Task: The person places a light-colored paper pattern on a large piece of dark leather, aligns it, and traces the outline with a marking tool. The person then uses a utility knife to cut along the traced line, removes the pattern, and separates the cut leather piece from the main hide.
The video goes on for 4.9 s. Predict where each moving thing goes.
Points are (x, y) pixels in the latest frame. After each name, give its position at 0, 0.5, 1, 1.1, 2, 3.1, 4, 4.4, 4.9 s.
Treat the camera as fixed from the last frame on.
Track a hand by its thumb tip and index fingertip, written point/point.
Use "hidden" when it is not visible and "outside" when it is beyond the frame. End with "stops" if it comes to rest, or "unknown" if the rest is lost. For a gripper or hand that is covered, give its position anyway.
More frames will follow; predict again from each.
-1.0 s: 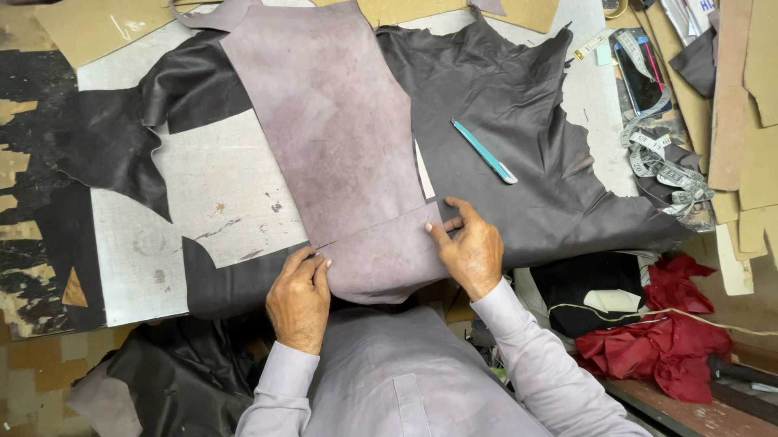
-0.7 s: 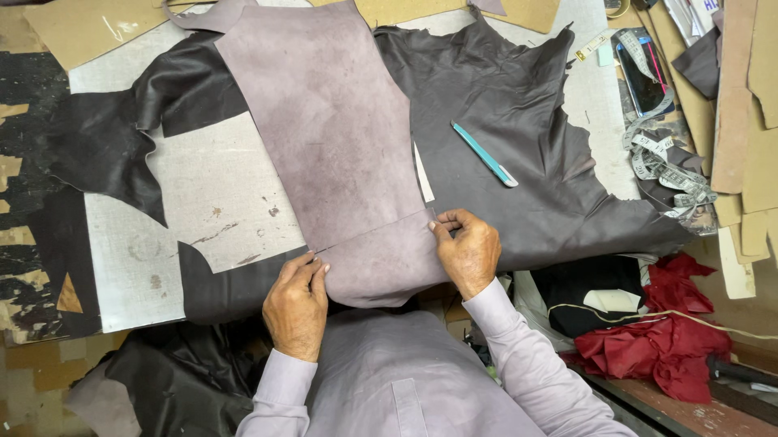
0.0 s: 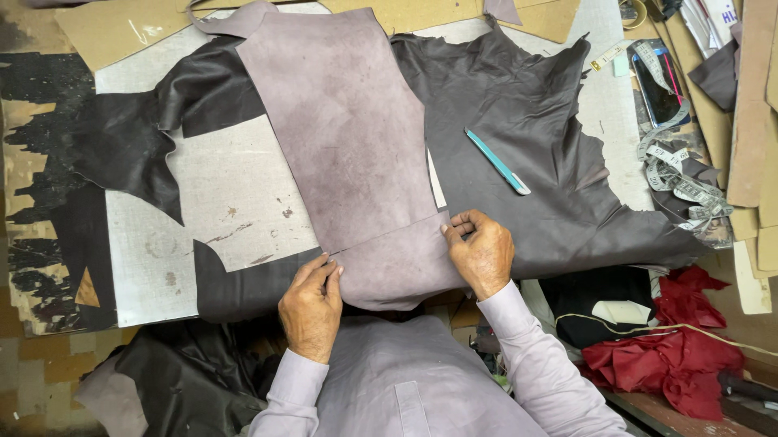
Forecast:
left hand: (338, 268)/(332, 265) (338, 267)/(334, 260) (391, 208)/(368, 160) (399, 204)/(380, 155) (403, 209)/(383, 159) (402, 208)/(387, 160) (376, 218)/(348, 191) (344, 270)/(332, 269) (337, 267)/(328, 265)

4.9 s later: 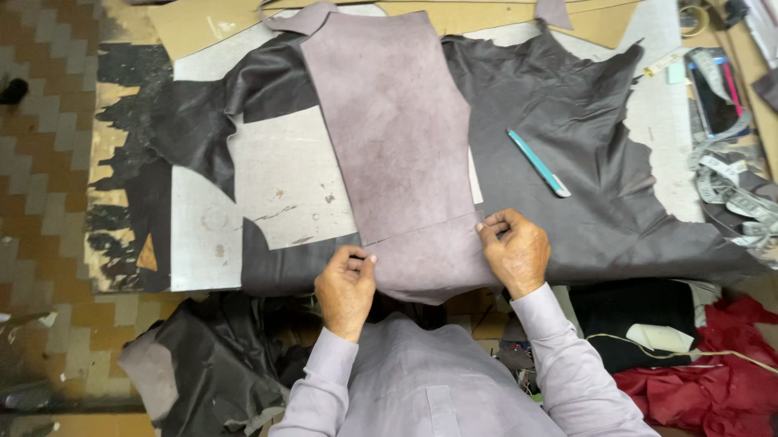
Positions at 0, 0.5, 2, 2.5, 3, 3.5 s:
left hand: (373, 257)/(365, 254) (374, 258)/(368, 252) (366, 263)/(357, 251) (363, 253)/(355, 245) (360, 244)/(352, 241) (359, 245)/(355, 241)
right hand: (481, 226)/(489, 225) (479, 229)/(492, 226) (481, 243)/(486, 225) (478, 226)/(488, 211) stops

